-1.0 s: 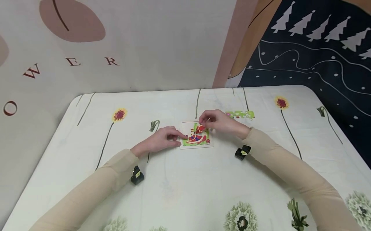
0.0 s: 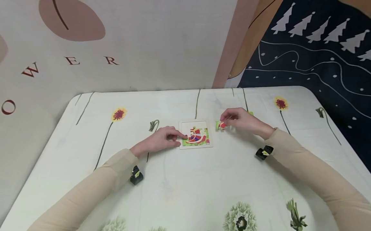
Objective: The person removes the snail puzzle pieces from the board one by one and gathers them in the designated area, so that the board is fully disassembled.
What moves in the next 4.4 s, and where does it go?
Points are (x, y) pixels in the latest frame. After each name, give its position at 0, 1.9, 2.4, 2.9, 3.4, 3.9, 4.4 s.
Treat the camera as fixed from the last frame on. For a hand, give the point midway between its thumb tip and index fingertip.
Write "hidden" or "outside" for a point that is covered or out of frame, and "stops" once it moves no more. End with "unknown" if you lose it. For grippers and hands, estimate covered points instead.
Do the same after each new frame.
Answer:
green and red puzzle piece: (221, 126) (232, 124) stops
right hand: (218, 121) (228, 120) (225, 119) (217, 123) (208, 124) (199, 127) (192, 129)

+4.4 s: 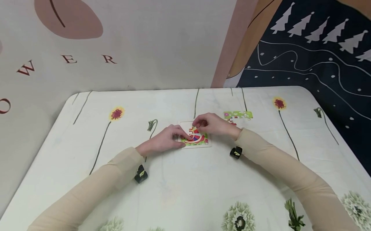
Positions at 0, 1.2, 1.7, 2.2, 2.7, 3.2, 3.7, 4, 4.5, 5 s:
red and yellow striped puzzle piece: (194, 132) (195, 130) (196, 130) (202, 129) (208, 129) (215, 129) (222, 128) (229, 126) (235, 125) (240, 124)
right hand: (191, 129) (191, 127) (192, 125) (199, 124) (205, 123) (212, 123) (220, 122) (226, 121) (233, 119) (237, 119)

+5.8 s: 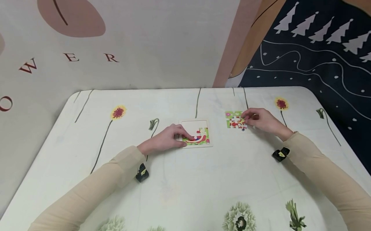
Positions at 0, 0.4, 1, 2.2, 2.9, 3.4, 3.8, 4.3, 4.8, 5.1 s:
green and white puzzle piece with red tab: (204, 131) (204, 131) (204, 131) (204, 131) (205, 131) (205, 131) (206, 129) (212, 128) (220, 128) (226, 127)
left hand: (184, 143) (184, 143) (187, 142) (194, 143) stops
right hand: (239, 119) (240, 119) (234, 123) (205, 129) (203, 130) (203, 129) (206, 126) (213, 125) (220, 125) (226, 124)

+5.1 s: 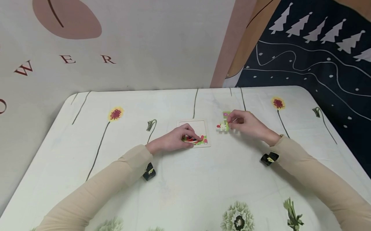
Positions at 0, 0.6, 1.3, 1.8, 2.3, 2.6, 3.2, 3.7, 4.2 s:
green and white puzzle piece with red tab: (223, 127) (234, 124) (246, 122) (249, 123) stops
left hand: (192, 144) (192, 144) (192, 144) (192, 144) (192, 144) (192, 144) (192, 144) (190, 144) (180, 140)
right hand: (223, 124) (234, 122) (247, 119) (249, 119) (248, 120) (248, 120) (248, 120) (246, 119) (232, 121)

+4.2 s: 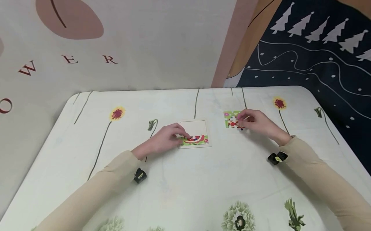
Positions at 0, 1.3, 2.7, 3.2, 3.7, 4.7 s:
corner puzzle piece with red mushroom: (204, 139) (204, 139) (205, 139) (208, 139) (215, 138) (233, 137)
right hand: (233, 121) (201, 136) (201, 135) (204, 133) (212, 132) (230, 131)

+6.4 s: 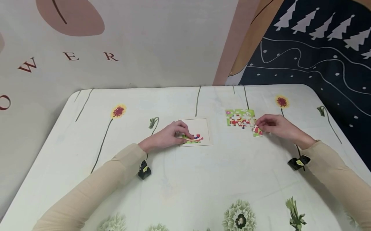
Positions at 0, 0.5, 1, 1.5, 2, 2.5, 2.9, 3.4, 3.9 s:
right hand: (253, 126) (255, 126) (242, 125) (222, 125) (206, 130) (198, 134) (196, 136) stops

